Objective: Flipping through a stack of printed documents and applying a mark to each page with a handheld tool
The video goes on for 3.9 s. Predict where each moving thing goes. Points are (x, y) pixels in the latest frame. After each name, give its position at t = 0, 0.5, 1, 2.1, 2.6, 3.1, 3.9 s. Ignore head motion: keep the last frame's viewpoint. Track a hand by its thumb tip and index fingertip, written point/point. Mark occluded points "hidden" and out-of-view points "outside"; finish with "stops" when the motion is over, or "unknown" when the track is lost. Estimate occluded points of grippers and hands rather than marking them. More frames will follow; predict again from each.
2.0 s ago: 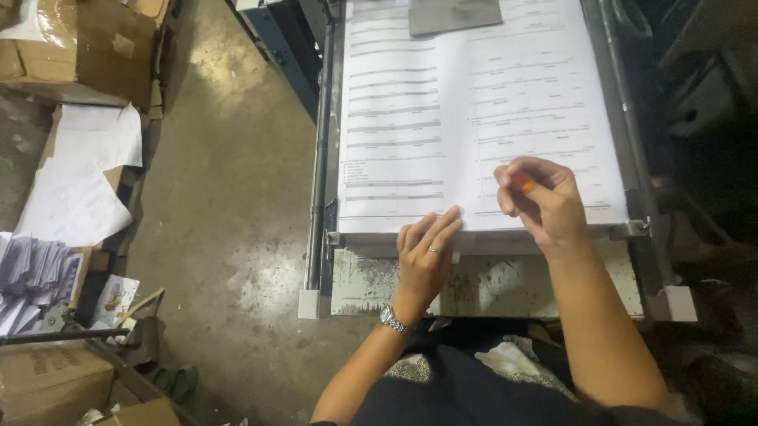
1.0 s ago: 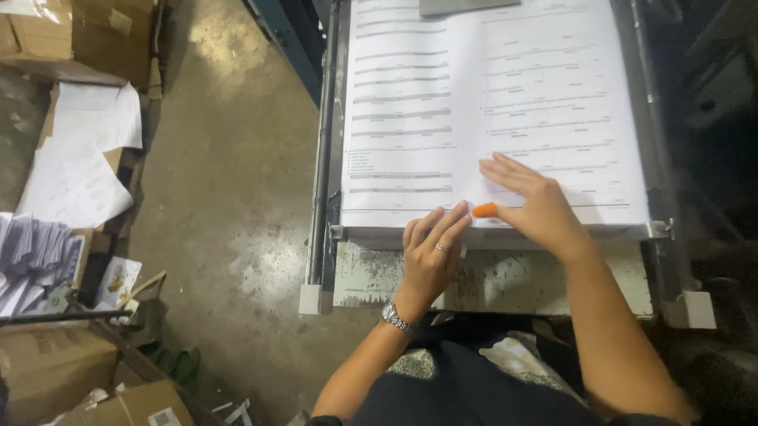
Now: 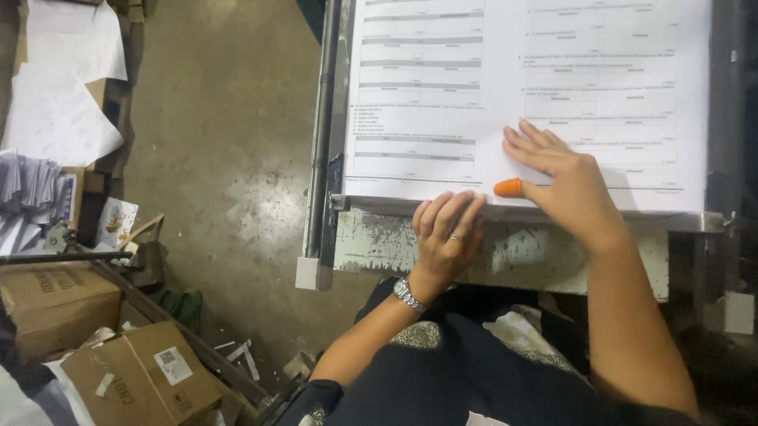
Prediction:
orange rubber finger cot: (508, 188) (509, 168) (513, 164) (512, 162) (515, 161) (533, 154) (520, 188)
left hand: (479, 219)/(485, 199) (481, 221)/(485, 200) (479, 202)/(488, 187) (496, 205)/(485, 190) (481, 206)/(485, 185) stops
right hand: (499, 187)/(500, 146) (513, 159)/(496, 148) (508, 158)/(495, 148) (512, 156)/(497, 145) (525, 157)/(499, 144) (529, 151)/(514, 134) (509, 191)/(507, 143)

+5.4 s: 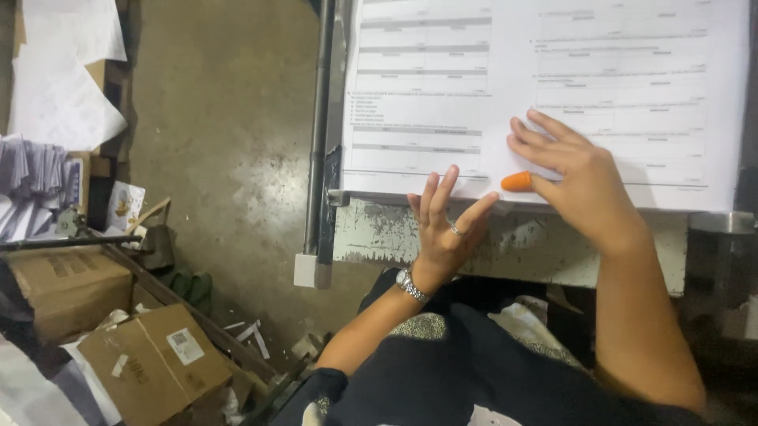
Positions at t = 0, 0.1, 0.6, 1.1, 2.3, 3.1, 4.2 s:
orange rubber finger cot: (516, 181) (515, 177) (521, 178) (517, 181) (517, 162) (517, 187) (512, 176)
right hand: (518, 178)/(505, 137) (520, 171)/(504, 140) (526, 173)/(509, 140) (519, 174)/(506, 148) (527, 154)/(508, 146) (521, 178)/(507, 154) (517, 164)/(498, 153)

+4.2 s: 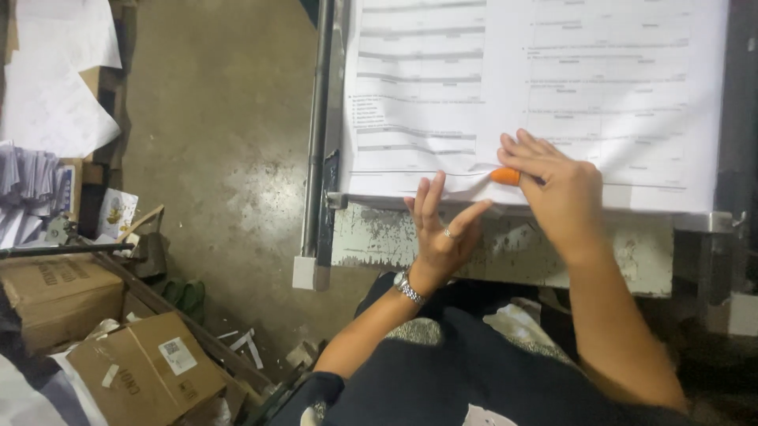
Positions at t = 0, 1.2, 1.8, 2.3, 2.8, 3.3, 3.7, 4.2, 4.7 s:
orange rubber finger cot: (506, 176) (506, 181) (581, 154) (578, 156) (509, 174) (504, 185) (515, 193) stops
right hand: (510, 165)/(493, 154) (505, 171)/(496, 158) (569, 146)/(564, 136) (574, 150)/(574, 132) (505, 175)/(501, 128) (498, 187)/(494, 133) (511, 194)/(509, 136) (516, 189)/(512, 144) (512, 186)/(509, 150)

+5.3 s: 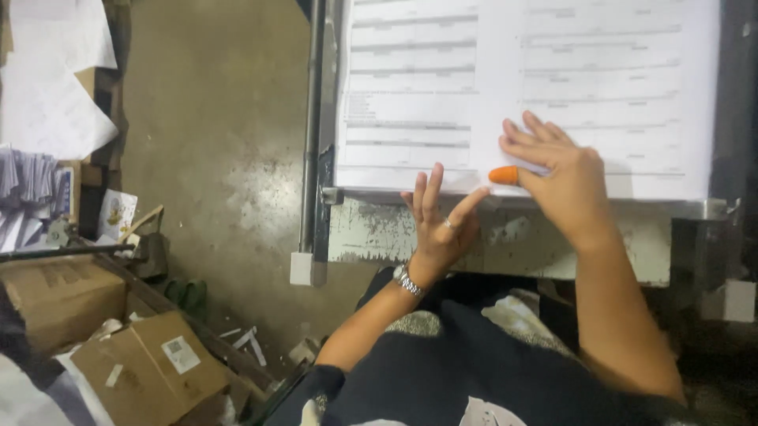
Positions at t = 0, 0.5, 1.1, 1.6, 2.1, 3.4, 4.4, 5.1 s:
orange rubber finger cot: (503, 175) (504, 179) (506, 178) (507, 183) (509, 186) (518, 156) (574, 166) (507, 181)
right hand: (498, 171)/(497, 141) (498, 179)/(503, 141) (501, 174)/(503, 145) (502, 179)/(509, 144) (499, 183)/(513, 140) (511, 151)/(512, 141) (570, 158)/(573, 137) (516, 176)/(502, 126)

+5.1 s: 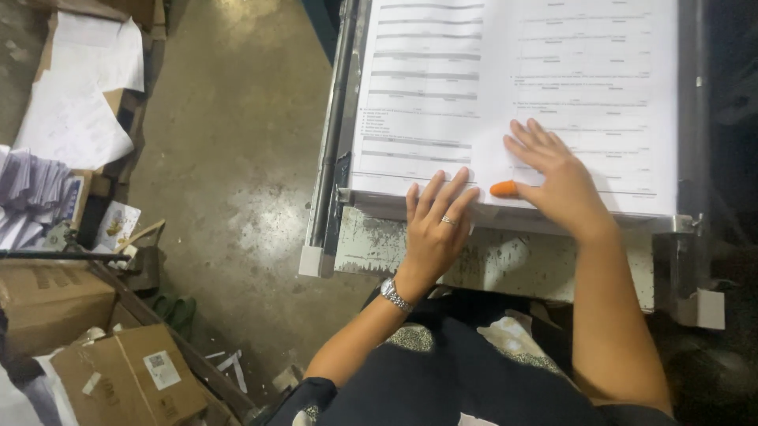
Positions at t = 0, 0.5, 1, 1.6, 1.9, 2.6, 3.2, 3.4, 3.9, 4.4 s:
orange rubber finger cot: (505, 189) (518, 171) (505, 175) (566, 183) (508, 212) (489, 216) (486, 213) (484, 212) (480, 211) (488, 232)
left hand: (466, 209)/(478, 190) (468, 212)/(483, 194) (471, 211)/(483, 195) (471, 212)/(482, 199) (490, 213)/(488, 186) (473, 205)/(485, 196) (471, 199)/(481, 194) (470, 201)/(480, 195) (473, 205)/(475, 196) (486, 228)/(486, 216)
right hand: (512, 186)/(500, 140) (503, 171)/(501, 136) (497, 175)/(498, 141) (560, 178)/(563, 160) (501, 211)/(505, 181) (502, 221)/(496, 183) (520, 219)/(505, 198) (522, 222)/(515, 205) (576, 238)/(582, 259) (536, 225)/(527, 206)

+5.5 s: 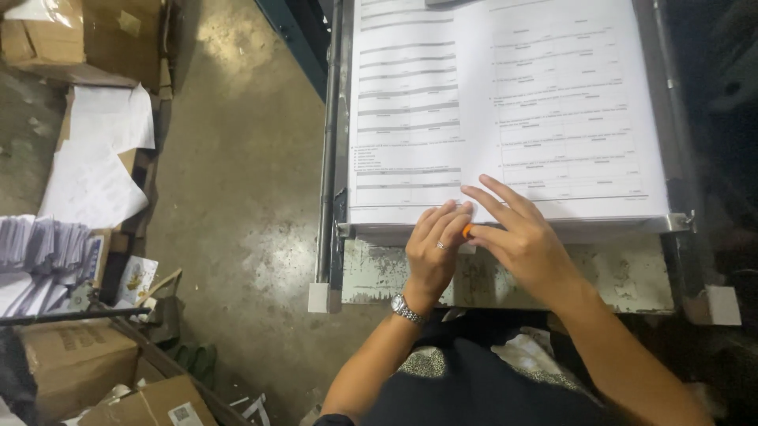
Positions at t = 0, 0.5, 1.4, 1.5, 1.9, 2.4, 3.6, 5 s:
orange rubber finger cot: (469, 231) (472, 232) (469, 229) (469, 227) (469, 229) (471, 229) (473, 231) (473, 207)
left hand: (476, 228)/(470, 213) (478, 230)/(475, 214) (467, 229)/(468, 217) (466, 229)/(469, 217) (465, 229)/(467, 218) (471, 218)/(476, 211) (465, 218)/(471, 214) (472, 205)/(473, 194)
right hand: (464, 237)/(469, 229) (472, 240)/(474, 235) (472, 233)/(470, 233) (474, 231)/(470, 232) (475, 230)/(469, 232) (474, 232)/(474, 231) (553, 251)/(550, 239) (495, 222)/(494, 195)

